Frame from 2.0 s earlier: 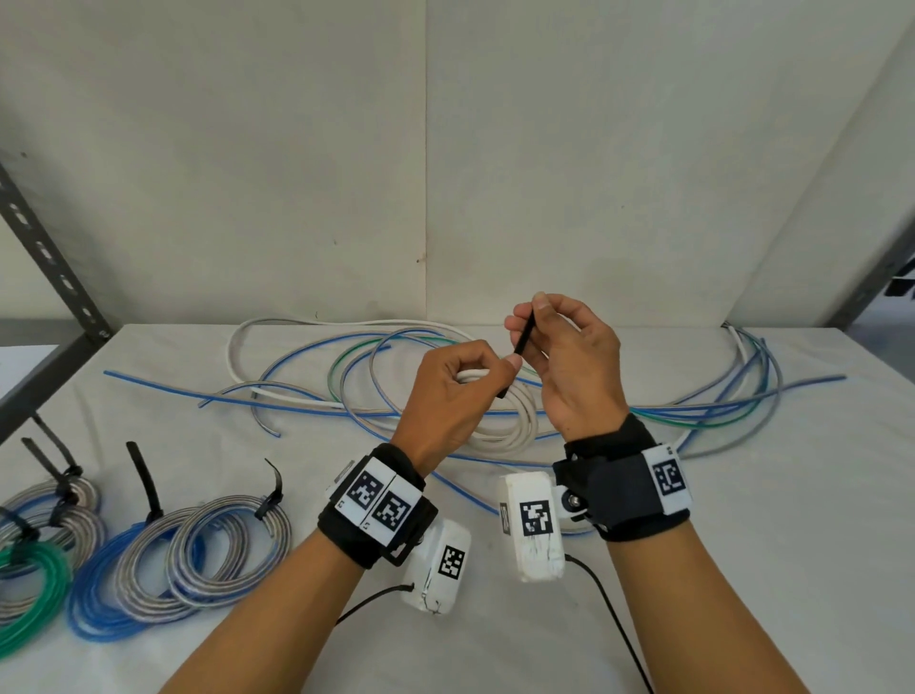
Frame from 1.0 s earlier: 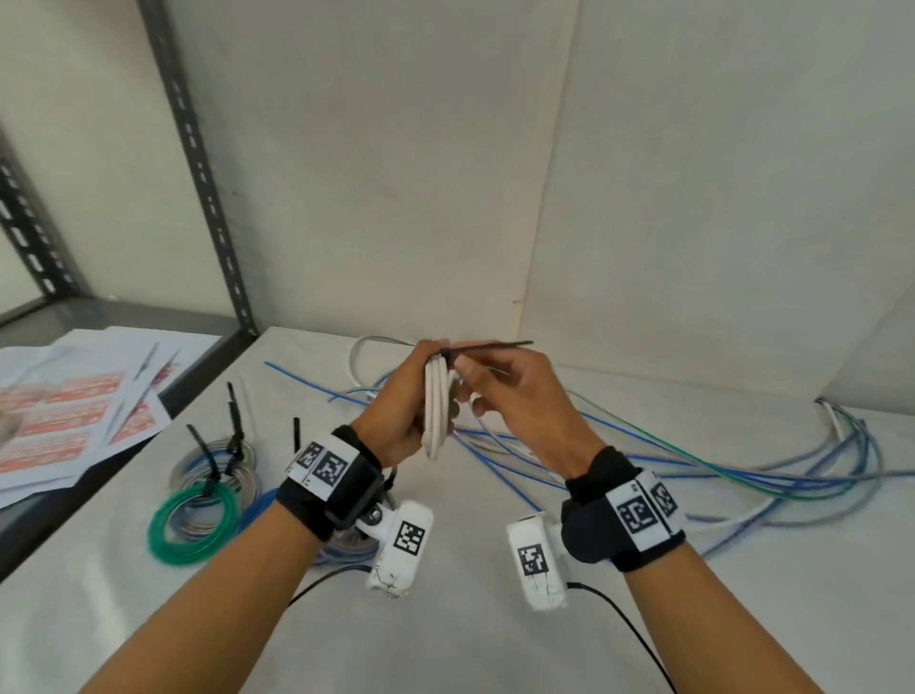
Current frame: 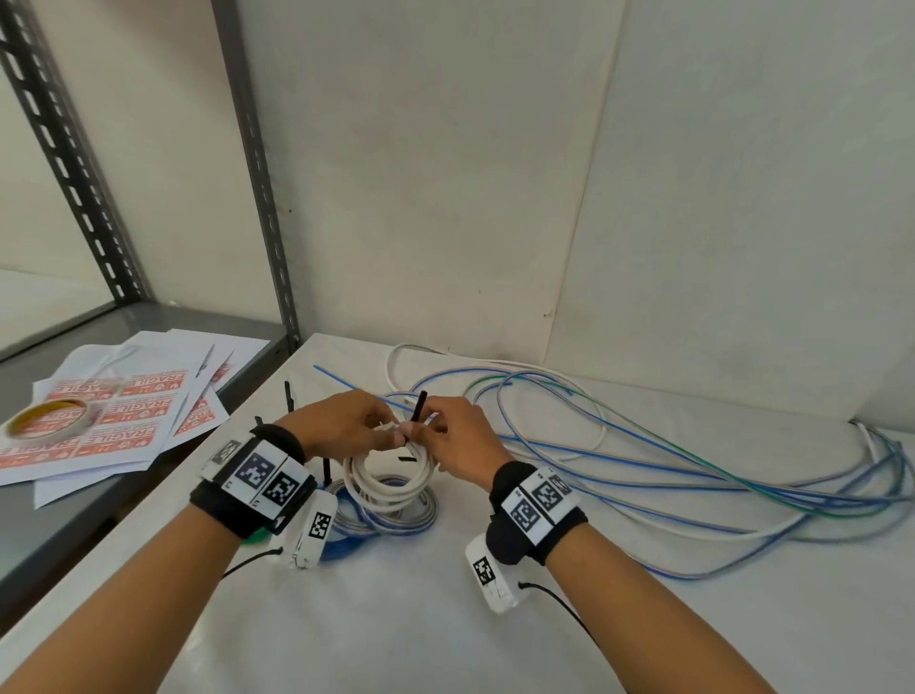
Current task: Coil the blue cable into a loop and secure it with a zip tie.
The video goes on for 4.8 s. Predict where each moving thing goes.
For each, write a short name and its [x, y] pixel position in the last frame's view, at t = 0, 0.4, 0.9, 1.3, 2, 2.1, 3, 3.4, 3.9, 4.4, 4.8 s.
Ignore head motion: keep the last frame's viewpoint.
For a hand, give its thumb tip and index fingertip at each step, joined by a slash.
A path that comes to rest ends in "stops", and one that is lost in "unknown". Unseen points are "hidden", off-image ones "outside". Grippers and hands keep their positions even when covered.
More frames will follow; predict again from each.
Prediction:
white cable coil: [387, 472] [453, 537] stops
black zip tie: [417, 411] [413, 491] [413, 491] [413, 491] hidden hidden hidden hidden hidden hidden hidden
blue cable: [615, 508] [615, 508] [552, 435] [608, 337] [621, 207] [607, 209] [610, 280] [600, 291] [608, 286] [616, 299] [574, 274]
gray cable: [851, 538] [851, 538] [851, 538] [851, 538] [851, 538] [851, 538] [575, 293] [539, 327] [575, 259] [582, 279] [538, 261]
left hand: [403, 437]/[391, 440] [428, 383]/[433, 381] [531, 430]/[547, 418] [585, 340]/[558, 355] [516, 262]/[524, 294] [511, 271]/[526, 300] [607, 297]/[628, 315] [532, 264]/[559, 260] [540, 264]/[553, 289] [555, 271]/[576, 292] [510, 257]/[539, 262]
right hand: [399, 426]/[416, 436] [418, 492]/[411, 475] [549, 443]/[548, 445] [616, 340]/[612, 343] [689, 294]/[655, 299] [654, 299]/[629, 306] [621, 321]/[610, 313] [597, 355]/[584, 367] [599, 368]/[595, 378] [621, 337]/[620, 359] [622, 351]/[622, 372]

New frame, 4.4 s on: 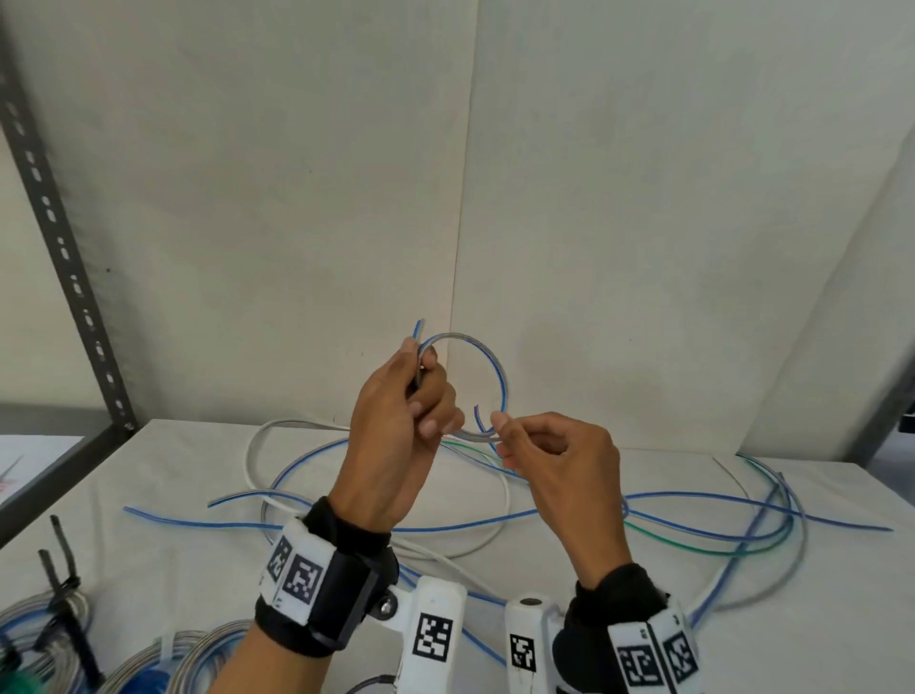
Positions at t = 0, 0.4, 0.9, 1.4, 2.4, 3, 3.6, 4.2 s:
blue cable: [463, 386] [403, 358] [528, 438] [439, 406] [473, 474] [398, 386] [423, 418] [468, 463]
gray cable: [465, 336] [413, 320] [524, 448] [472, 514] [441, 560] [417, 433] [437, 390] [479, 493]
left hand: [412, 340]/[436, 365] [357, 325]/[388, 331] [488, 388]/[491, 435] [403, 350]/[394, 392] [476, 388]/[472, 463] [349, 338]/[358, 369] [388, 352]/[392, 387] [482, 393]/[468, 439]
right hand: [499, 412]/[502, 436] [504, 425]/[507, 451] [566, 403]/[621, 370] [526, 453]/[531, 475] [499, 410]/[490, 398] [464, 456]/[457, 462] [433, 457]/[424, 423] [487, 458]/[475, 469]

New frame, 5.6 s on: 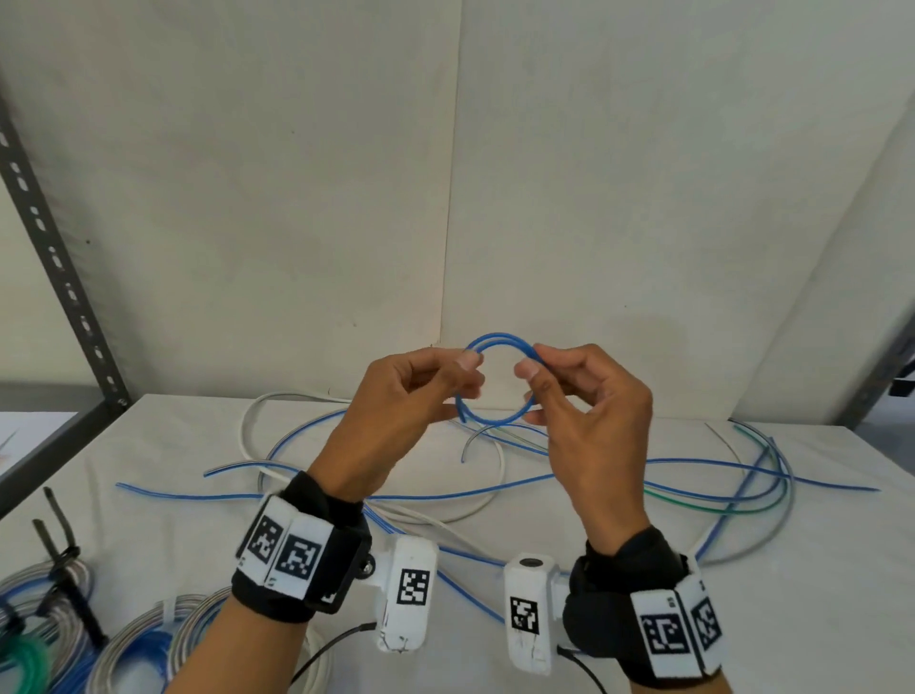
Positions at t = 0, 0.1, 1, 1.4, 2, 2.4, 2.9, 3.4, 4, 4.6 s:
blue cable: [499, 379] [510, 376] [488, 387] [466, 422] [444, 379] [466, 424] [452, 374] [460, 392] [481, 437] [449, 366]
left hand: [471, 358]/[481, 372] [472, 382]/[474, 376] [472, 374]/[478, 367] [459, 350]/[438, 403] [404, 339]/[413, 372] [448, 364]/[452, 408] [414, 331]/[427, 367] [425, 329]/[428, 385] [463, 361]/[464, 416] [404, 329]/[411, 366]
right hand: [529, 366]/[532, 362] [545, 362]/[547, 357] [520, 374]/[523, 366] [487, 394]/[485, 384] [482, 378]/[476, 354] [496, 395]/[479, 381] [498, 371]/[497, 354] [511, 375]/[502, 366] [502, 397]/[489, 387] [493, 368]/[494, 335]

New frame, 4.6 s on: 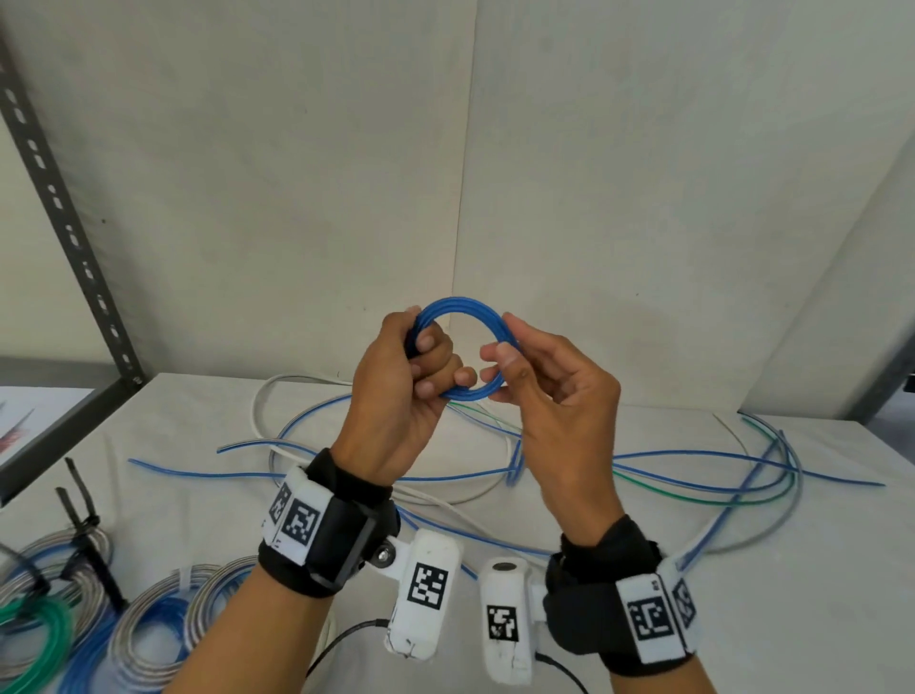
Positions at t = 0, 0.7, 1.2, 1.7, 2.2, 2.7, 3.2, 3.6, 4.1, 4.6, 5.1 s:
blue cable: [460, 348] [448, 344] [487, 410] [456, 352] [491, 412] [467, 348] [483, 376] [483, 353] [492, 378] [476, 354] [490, 365]
left hand: [416, 311]/[423, 347] [403, 300]/[413, 340] [464, 338]/[465, 391] [406, 293]/[409, 343] [478, 334]/[474, 397] [410, 301]/[440, 347] [444, 314]/[450, 364] [427, 320]/[452, 354] [459, 311]/[453, 365] [426, 300]/[433, 353] [443, 325]/[456, 364]
right hand: [504, 351]/[506, 318] [508, 351]/[500, 338] [514, 374]/[500, 358] [500, 356]/[504, 344] [514, 368]/[498, 357] [517, 349]/[519, 333] [536, 347]/[519, 327] [531, 344]/[529, 323] [550, 338]/[541, 336] [515, 347]/[524, 321] [526, 358]/[539, 333]

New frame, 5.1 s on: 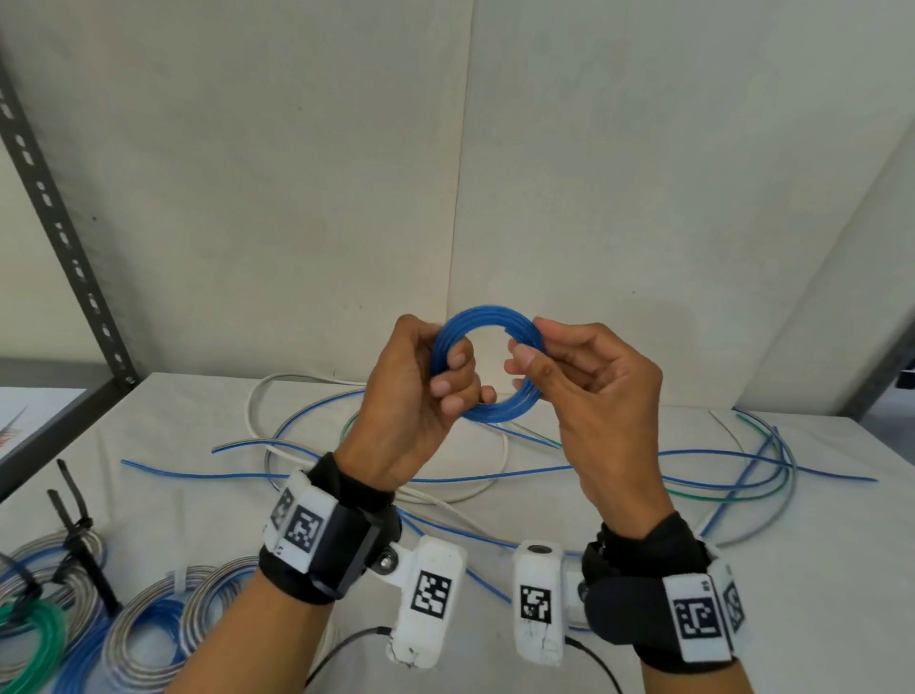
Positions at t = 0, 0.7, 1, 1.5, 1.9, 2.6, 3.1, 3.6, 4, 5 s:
blue cable: [488, 363] [494, 413] [494, 408] [504, 414] [510, 431] [737, 552] [872, 651] [788, 551] [549, 428] [439, 417]
black zip tie: hidden hidden hidden hidden hidden hidden hidden outside [587, 369] [485, 389]
left hand: [440, 323]/[454, 363] [487, 345]/[480, 405] [486, 347]/[493, 393] [486, 374]/[503, 377] [498, 357]/[508, 420] [759, 492]/[745, 534] [888, 576]/[883, 627] [786, 479]/[784, 522] [530, 377]/[533, 412] [432, 366]/[434, 405]
right hand: [524, 357]/[537, 332] [516, 375]/[512, 360] [520, 374]/[518, 357] [532, 396]/[535, 365] [527, 399]/[524, 375] [871, 557]/[914, 551] outside outside [606, 388]/[592, 378] [467, 408]/[460, 397]

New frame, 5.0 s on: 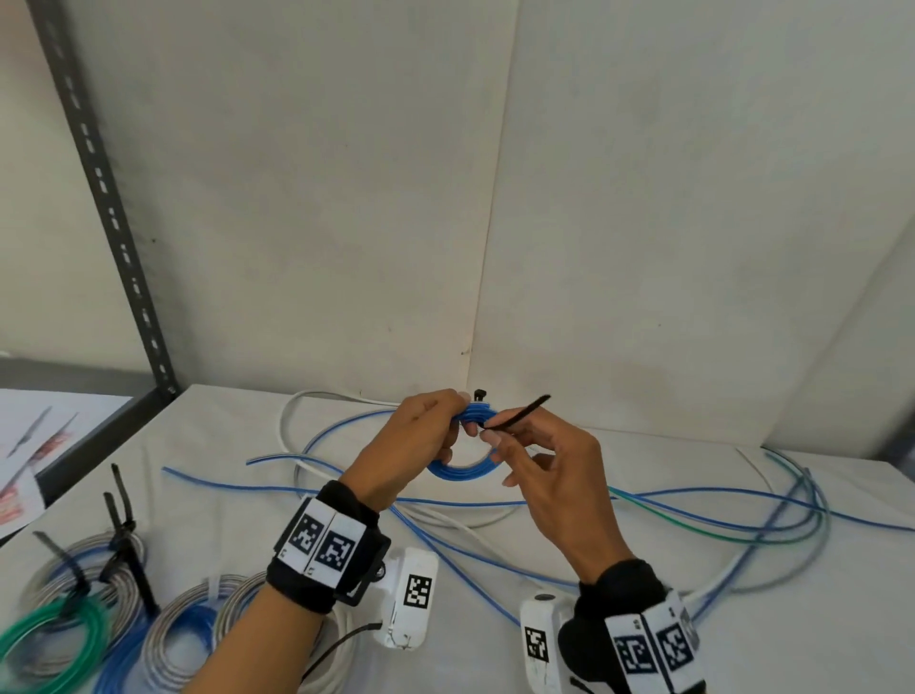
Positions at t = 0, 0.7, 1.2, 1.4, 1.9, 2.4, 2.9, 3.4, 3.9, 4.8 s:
blue cable: [466, 442] [477, 444] [474, 436] [474, 436] [477, 436] [477, 435] [479, 438] [494, 458] [528, 496] [533, 507]
black zip tie: [512, 418] [494, 409] [492, 403] [493, 403] [495, 405] [499, 406] [507, 412] [513, 424] [553, 424] [570, 416]
left hand: [461, 392]/[462, 430] [481, 396]/[486, 419] [468, 377]/[477, 389] [467, 377]/[475, 391] [469, 380]/[477, 390] [476, 381]/[484, 391] [487, 390]/[495, 401] [506, 417]/[514, 434] [526, 436]/[530, 458] [555, 446]/[536, 470]
right hand: [494, 435]/[488, 424] [512, 410]/[506, 445] [512, 412]/[504, 437] [516, 410]/[504, 436] [516, 415]/[510, 440] [519, 418]/[513, 441] [524, 412]/[518, 442] [520, 405]/[520, 429] [559, 402]/[550, 406] [586, 396]/[572, 395]

